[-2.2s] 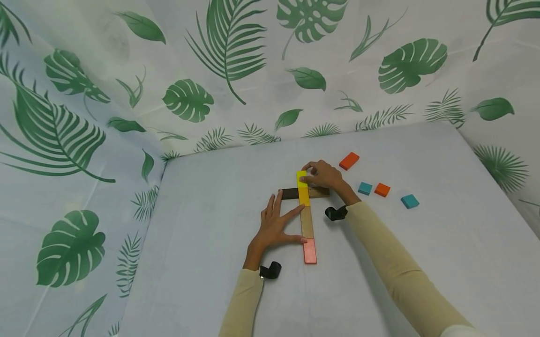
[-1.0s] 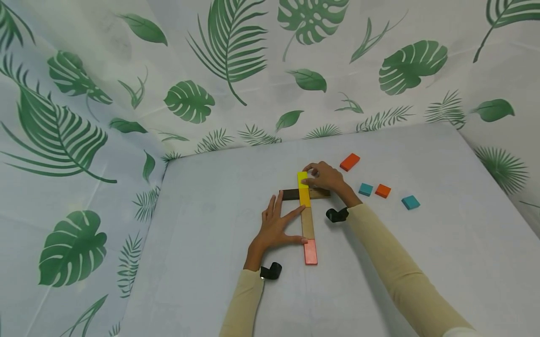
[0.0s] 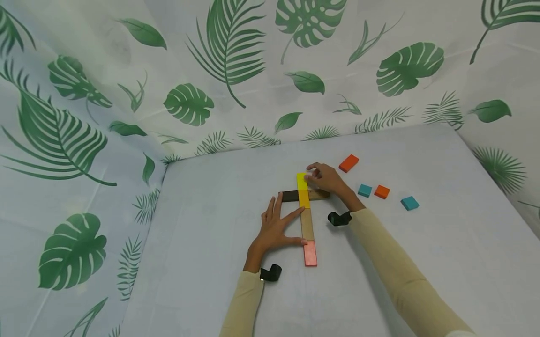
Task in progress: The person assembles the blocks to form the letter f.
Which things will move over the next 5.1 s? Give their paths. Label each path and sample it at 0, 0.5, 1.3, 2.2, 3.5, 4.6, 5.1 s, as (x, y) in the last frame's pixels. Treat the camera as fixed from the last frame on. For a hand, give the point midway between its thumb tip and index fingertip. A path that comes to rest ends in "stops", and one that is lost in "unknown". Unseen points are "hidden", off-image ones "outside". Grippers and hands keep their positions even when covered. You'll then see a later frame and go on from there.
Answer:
orange rectangular block: (348, 163) (350, 160) (322, 162) (307, 164) stops
right hand: (316, 173) (349, 160) (330, 160) (318, 162) (317, 162) (318, 161) (333, 165)

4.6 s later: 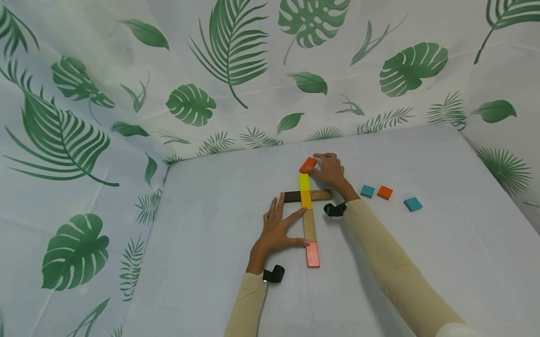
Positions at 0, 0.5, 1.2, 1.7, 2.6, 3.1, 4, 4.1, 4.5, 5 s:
teal square block: (367, 191) (367, 191) (367, 190) (360, 185) (327, 164) (323, 160) stops
right hand: (320, 162) (336, 166) (367, 188) (369, 187) (338, 163) (337, 158) (334, 156) (334, 156) (334, 155) (343, 157)

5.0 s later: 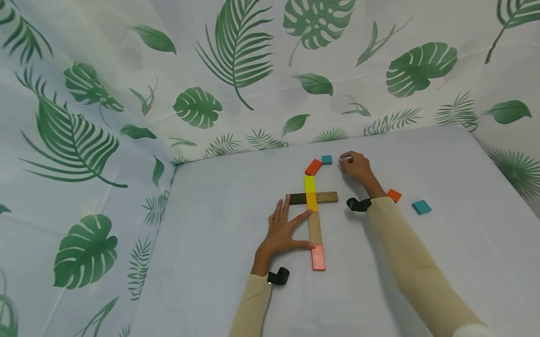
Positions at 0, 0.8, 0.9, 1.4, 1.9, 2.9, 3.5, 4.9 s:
orange square block: (394, 196) (394, 196) (394, 196) (382, 186) (360, 172) (340, 160) stops
right hand: (349, 159) (383, 187) (390, 191) (391, 189) (370, 171) (354, 159) (351, 158) (373, 169)

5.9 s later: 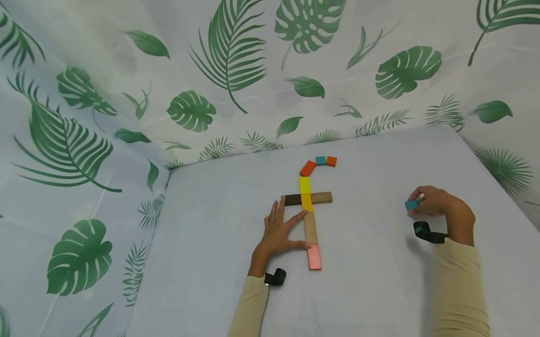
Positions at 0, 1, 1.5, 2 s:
teal square block: hidden (375, 181) (352, 170) (344, 165)

